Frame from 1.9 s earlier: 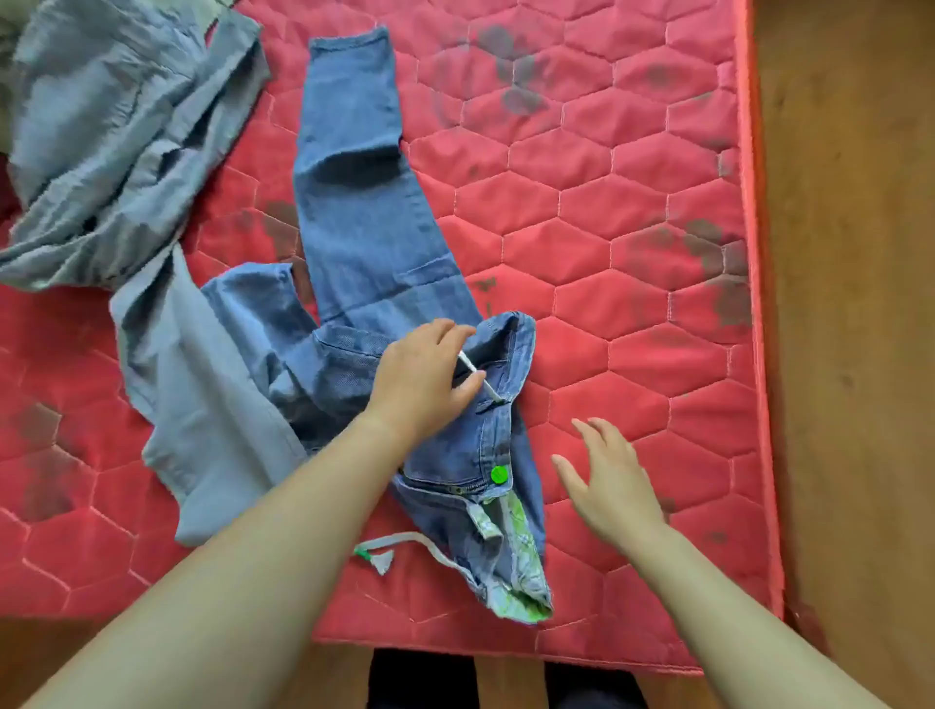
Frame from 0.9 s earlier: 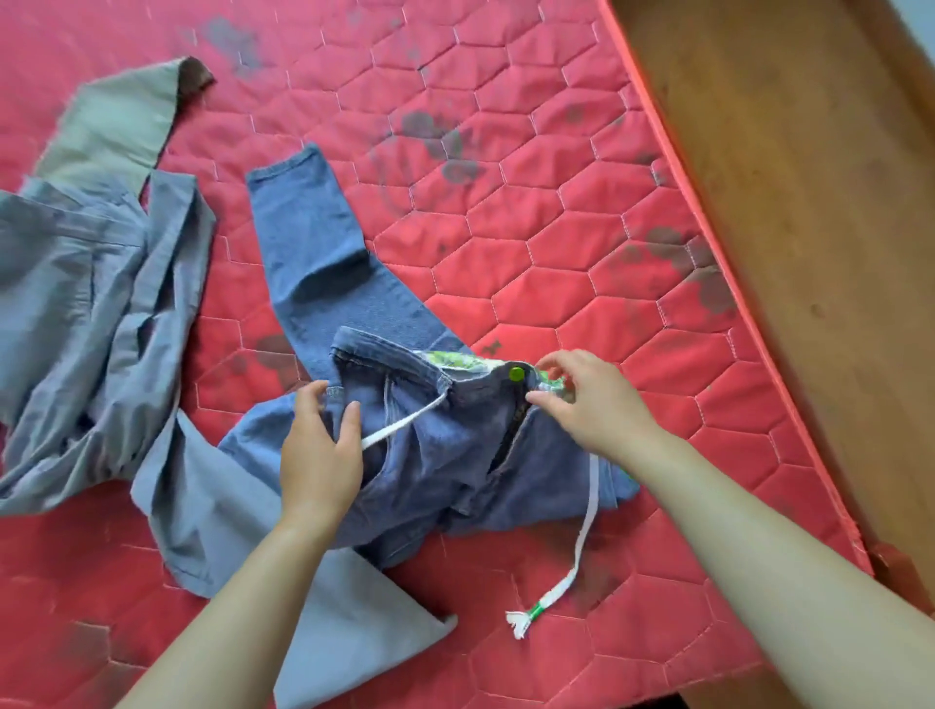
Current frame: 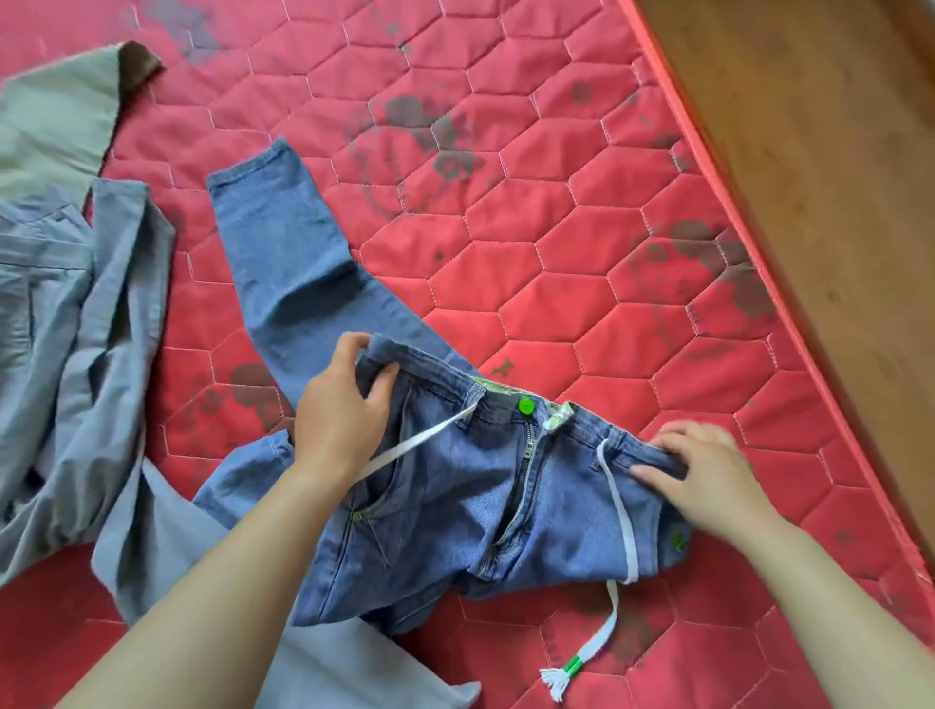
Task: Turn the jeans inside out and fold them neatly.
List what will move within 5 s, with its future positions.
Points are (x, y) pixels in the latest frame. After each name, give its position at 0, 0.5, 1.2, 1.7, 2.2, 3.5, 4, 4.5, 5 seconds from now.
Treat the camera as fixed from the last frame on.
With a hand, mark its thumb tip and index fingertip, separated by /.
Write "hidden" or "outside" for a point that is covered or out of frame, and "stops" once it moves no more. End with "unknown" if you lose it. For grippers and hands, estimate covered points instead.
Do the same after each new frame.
blue jeans: (431, 475) hidden hidden hidden hidden (485, 315) (474, 347) (500, 353) (495, 357)

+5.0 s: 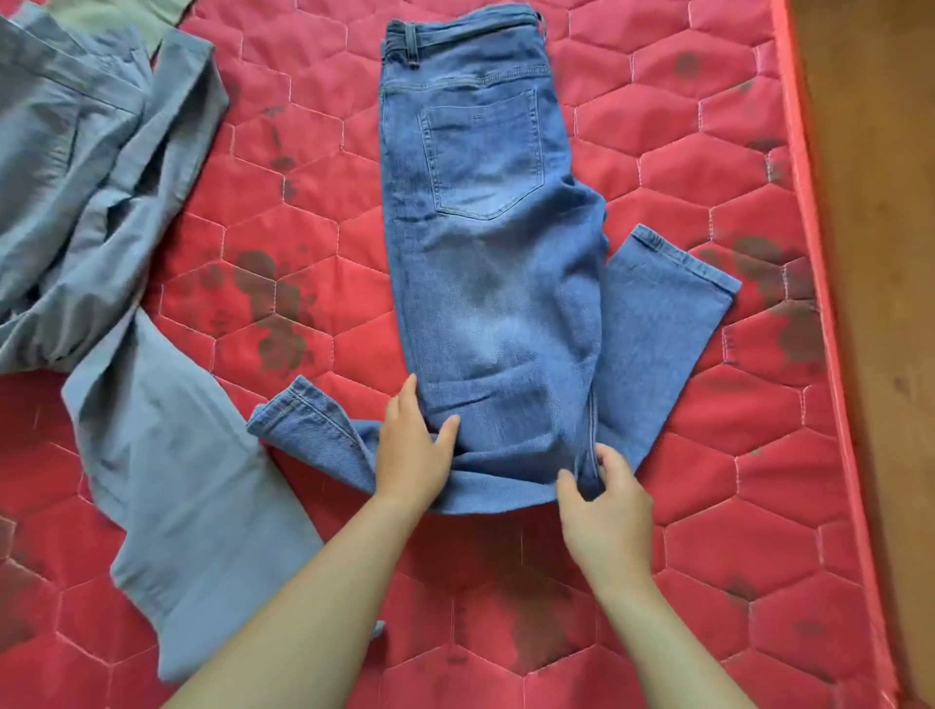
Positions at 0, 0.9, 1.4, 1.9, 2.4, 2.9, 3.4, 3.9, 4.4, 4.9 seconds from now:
blue jeans: (497, 314) (506, 350) (539, 293) (539, 314) (564, 366) (564, 487) (523, 428) (503, 382) (502, 335) (488, 240)
left hand: (453, 418)/(410, 375) (470, 460)/(404, 424) (492, 311)/(463, 271) (477, 418)/(452, 372) (538, 525)/(516, 469) (547, 673)/(516, 616) (479, 525)/(450, 491) (454, 430)/(416, 390) (437, 263)/(432, 212) (453, 325)/(432, 274)
right hand: (563, 470)/(569, 452) (604, 472)/(633, 464) (689, 325)/(732, 298) (567, 445)/(580, 443) (598, 526)/(647, 497) (680, 689)/(703, 646) (599, 529)/(625, 464) (549, 410)/(580, 352) (542, 242)/(556, 206) (533, 340)/(549, 303)

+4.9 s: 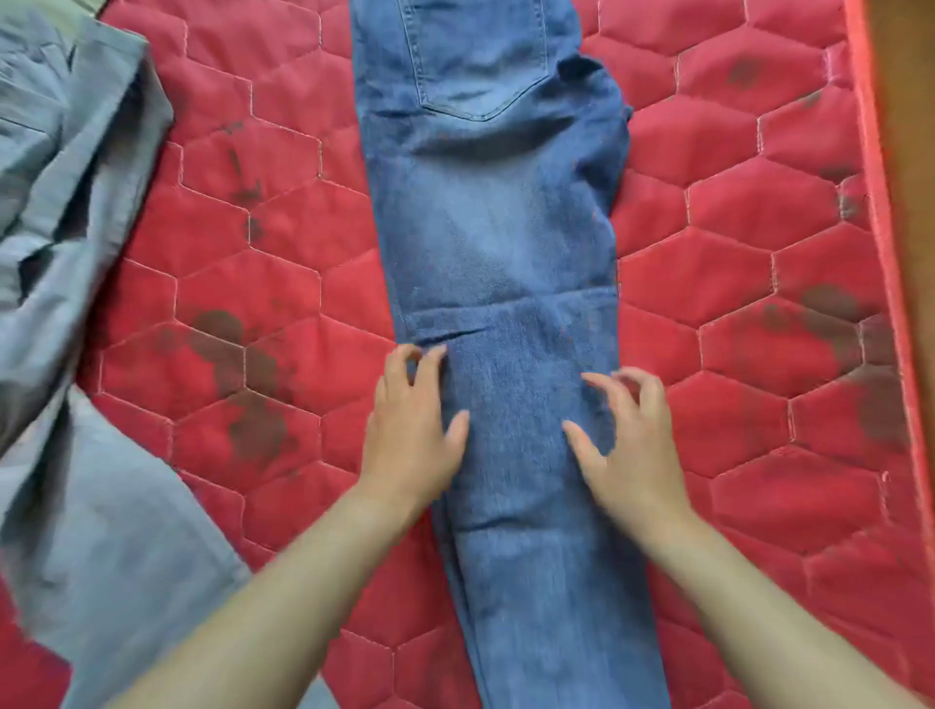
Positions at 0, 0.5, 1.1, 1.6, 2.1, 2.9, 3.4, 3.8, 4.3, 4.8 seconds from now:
blue jeans: (508, 300) (513, 353) (530, 472) (526, 535) (535, 583) (551, 607) hidden (550, 362) (500, 234) (512, 429)
left hand: (468, 407)/(439, 342) (449, 608)/(410, 557) outside/(496, 693) outside outside outside unknown
right hand: (567, 424)/(585, 376) (608, 607)/(632, 550) outside/(628, 694) outside outside outside unknown

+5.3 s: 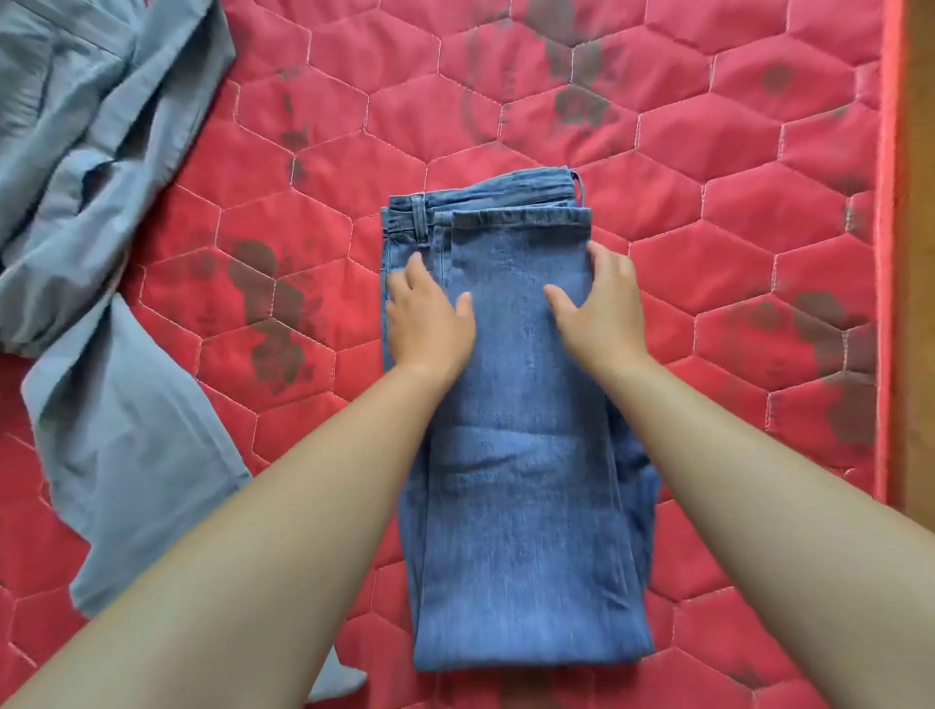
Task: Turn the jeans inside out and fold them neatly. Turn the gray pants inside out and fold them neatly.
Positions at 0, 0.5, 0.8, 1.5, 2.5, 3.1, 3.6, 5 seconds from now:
blue jeans: (519, 431) (515, 419) (511, 425) (500, 372) (527, 366) (524, 382) (622, 483) (655, 460)
left hand: (465, 290)/(414, 251) (437, 261)/(400, 200) (466, 375)/(477, 326) (473, 619)/(473, 580) (436, 284)/(403, 251) (465, 302)/(434, 254) (591, 424)/(583, 367) outside
right hand: (551, 285)/(585, 242) (547, 245)/(558, 213) (515, 373)/(515, 341) (592, 652)/(580, 590) (625, 235)/(616, 220) (515, 276)/(526, 231) (655, 398)/(680, 356) (72, 420)/(112, 375)

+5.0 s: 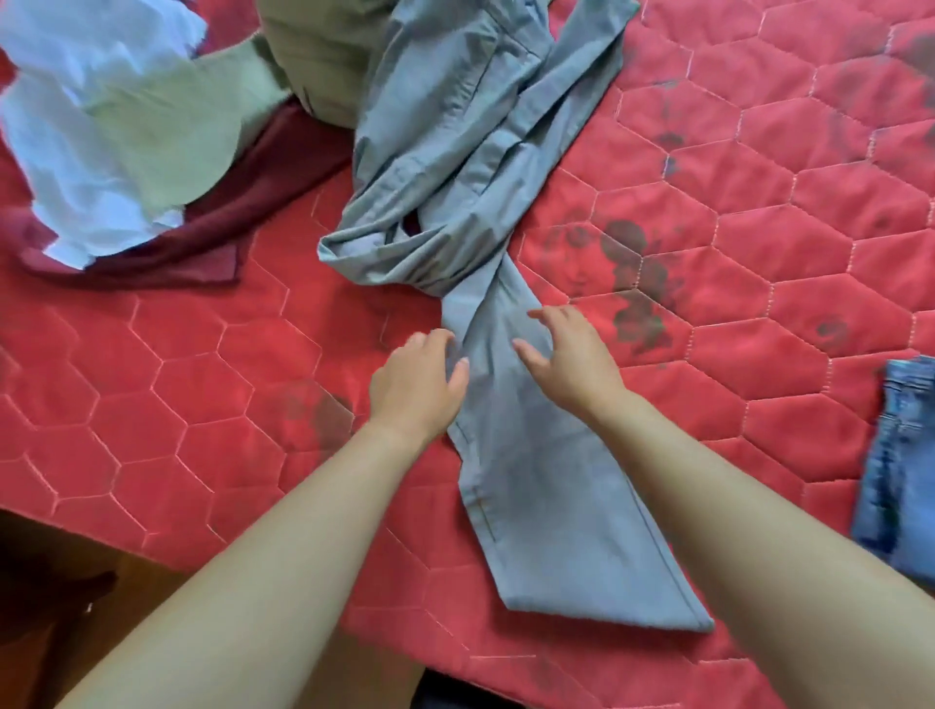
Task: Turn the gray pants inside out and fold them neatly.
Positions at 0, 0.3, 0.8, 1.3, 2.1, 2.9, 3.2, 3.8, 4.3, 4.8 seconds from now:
gray pants: (475, 219) (444, 206) (485, 279) (496, 299) (501, 305) (583, 324) (587, 324) hidden hidden hidden
left hand: (461, 356)/(447, 337) (367, 249)/(346, 204) (419, 342)/(421, 329) (440, 234)/(447, 189) (431, 200)/(428, 174) (504, 191)/(502, 162) (483, 178)/(478, 157) unknown
right hand: (517, 344)/(533, 314) (455, 309)/(463, 264) (560, 367)/(562, 335) (574, 328)/(569, 288) (589, 219)/(602, 180) (740, 265)/(799, 242) (755, 267)/(788, 254) unknown

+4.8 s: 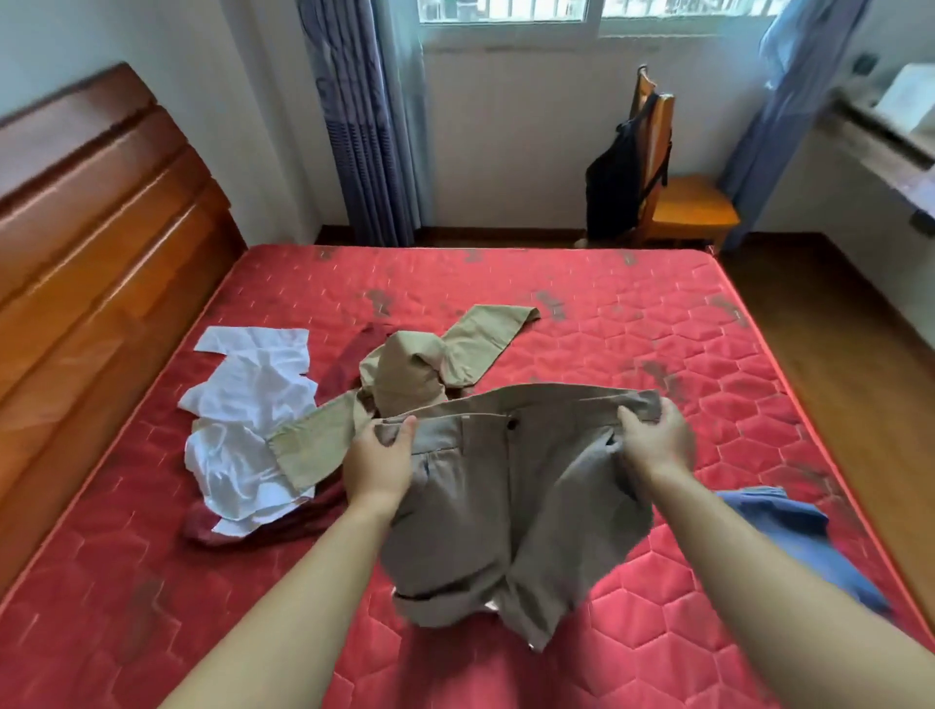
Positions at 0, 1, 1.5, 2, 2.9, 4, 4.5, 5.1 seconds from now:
gray pants: (511, 504) (585, 292) (707, 147) (620, 381) (576, 400) (557, 460) (567, 456) (573, 458)
left hand: (409, 415)/(404, 435) (503, 56)/(550, 49) outside (559, 275)/(547, 236) (547, 304)/(526, 284) (501, 514)/(497, 502) (526, 517)/(515, 494) (501, 507)/(509, 485)
right hand: (624, 413)/(628, 412) (668, 156)/(687, 83) outside (718, 264)/(750, 220) (633, 312)/(649, 299) (602, 542)/(611, 543) (631, 542)/(634, 534) (655, 544)/(648, 522)

